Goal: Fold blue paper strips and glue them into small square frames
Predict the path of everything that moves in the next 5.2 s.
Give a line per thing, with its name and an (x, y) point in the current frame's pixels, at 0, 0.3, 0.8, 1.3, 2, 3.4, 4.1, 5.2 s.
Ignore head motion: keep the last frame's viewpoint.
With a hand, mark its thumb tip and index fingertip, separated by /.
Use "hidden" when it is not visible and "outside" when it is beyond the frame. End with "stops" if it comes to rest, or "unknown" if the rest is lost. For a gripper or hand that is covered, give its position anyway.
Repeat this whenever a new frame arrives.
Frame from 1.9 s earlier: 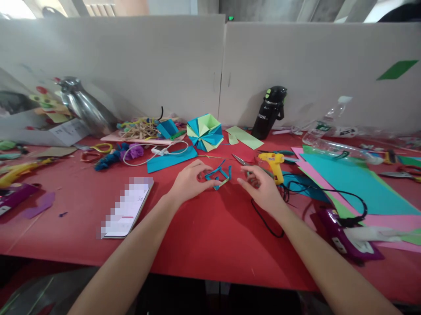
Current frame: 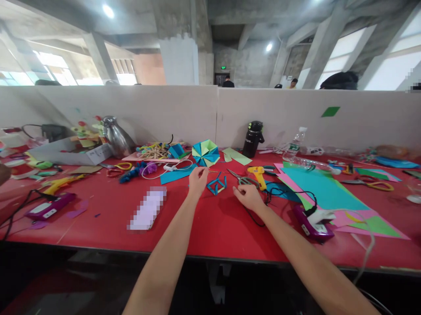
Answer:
left hand: (207, 169)/(209, 171) (205, 181)/(211, 175) (208, 186)/(214, 177) (216, 187)/(213, 173) (214, 182)/(213, 180) (216, 189)/(213, 190) (216, 189)/(214, 188) (210, 187)/(211, 177)
right hand: (233, 187)/(243, 195) (220, 191)/(228, 180) (223, 192)/(229, 178) (226, 189)/(226, 185) (226, 188)/(226, 185) (227, 189)/(231, 191) (227, 189)/(229, 189) (225, 188)/(225, 191)

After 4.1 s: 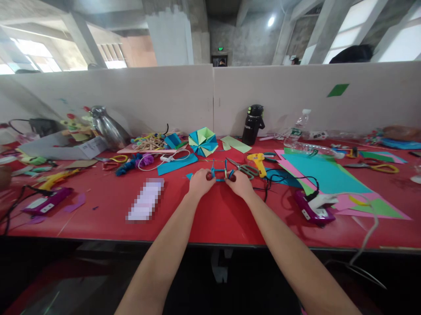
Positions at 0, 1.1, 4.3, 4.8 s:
small blue paper frame with green crossbar: (220, 174) (214, 175) hidden (208, 171)
blue and green paper wheel: (203, 143) (203, 143) (242, 143) (242, 144)
left hand: (214, 178)/(212, 177) (209, 177)/(209, 167) unknown
right hand: (226, 178)/(228, 178) (223, 177)/(224, 180) (250, 148)/(255, 150) (249, 149)/(256, 151)

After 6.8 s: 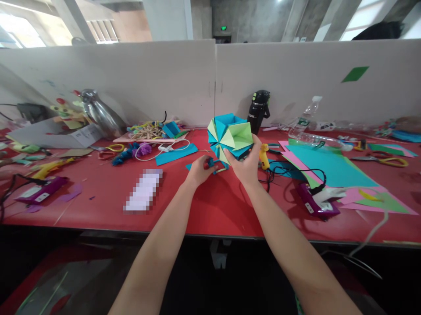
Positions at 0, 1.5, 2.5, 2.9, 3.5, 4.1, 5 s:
small blue paper frame with green crossbar: (216, 164) (221, 167) (222, 169) (223, 170) (221, 166) (217, 163) (220, 167)
blue and green paper wheel: (230, 138) (199, 135) stops
left hand: (217, 166)/(214, 161) (220, 175)/(217, 161) (211, 171)/(211, 165) (214, 170)/(213, 167) (216, 164)/(214, 159) (212, 160)/(211, 156) (218, 163)/(215, 162)
right hand: (226, 152)/(247, 133) (230, 148)/(236, 143) (222, 170)/(223, 167) (222, 168)/(223, 167) (222, 160)/(222, 161) (225, 158)/(226, 153) (223, 159)/(225, 160)

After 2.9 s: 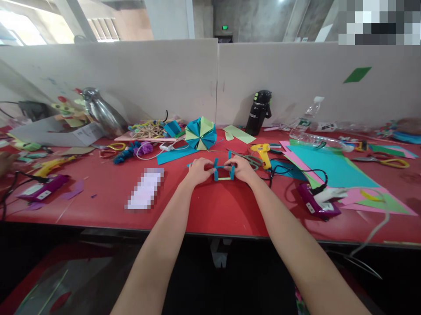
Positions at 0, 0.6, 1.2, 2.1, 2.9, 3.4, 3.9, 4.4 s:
small blue paper frame with green crossbar: (224, 170) (223, 166) (219, 163) (221, 166) (219, 167) (226, 156) (238, 139) (238, 139)
left hand: (215, 170)/(214, 166) (217, 164)/(216, 159) (213, 160)/(213, 156) (220, 162)/(216, 161) (219, 164)/(217, 164) (211, 158)/(211, 156) (193, 163)/(192, 158) (192, 161)/(190, 160)
right hand: (223, 167)/(224, 167) (223, 159)/(223, 161) (227, 157)/(228, 152) (225, 158)/(226, 160) (223, 162)/(226, 166) (232, 154)/(235, 159) (231, 158)/(231, 156) (229, 159)/(228, 158)

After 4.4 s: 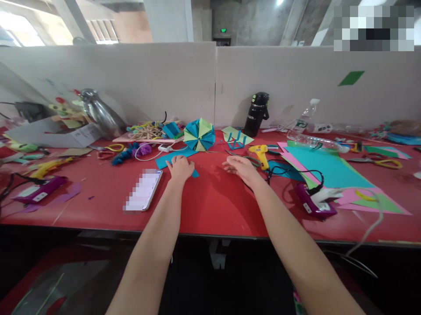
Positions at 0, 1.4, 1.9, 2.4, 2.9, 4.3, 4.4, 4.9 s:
wide blue paper strip: (176, 157) (185, 161) (209, 184) (211, 191) (212, 194) stops
left hand: (190, 163)/(189, 162) (189, 163)/(191, 161) (200, 193)/(207, 193) (200, 198)/(205, 201) (194, 201)/(203, 202) (212, 200)/(212, 202) (211, 198)/(214, 202) (207, 197)/(207, 198)
right hand: (227, 160)/(226, 159) (225, 160)/(225, 159) (225, 189)/(221, 192) (227, 196)/(224, 198) (231, 197)/(230, 203) (232, 196)/(230, 202) (228, 198)/(229, 203) (219, 198)/(219, 196)

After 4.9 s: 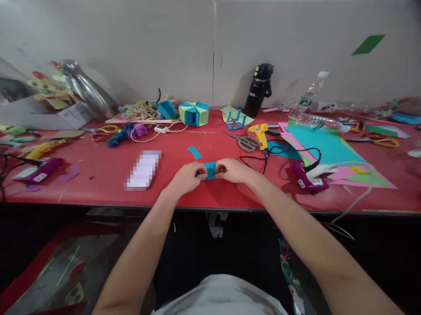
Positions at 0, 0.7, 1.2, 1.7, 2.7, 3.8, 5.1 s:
left hand: (205, 176)/(205, 177) (205, 192)/(212, 180) (209, 194)/(210, 178) (210, 195)/(209, 177) (197, 180)/(203, 182) (204, 179)/(206, 180) (205, 174)/(204, 175)
right hand: (217, 176)/(217, 175) (216, 185)/(208, 181) (216, 195)/(216, 177) (226, 188)/(235, 173) (227, 179)/(226, 178) (217, 176)/(215, 179) (218, 173)/(224, 173)

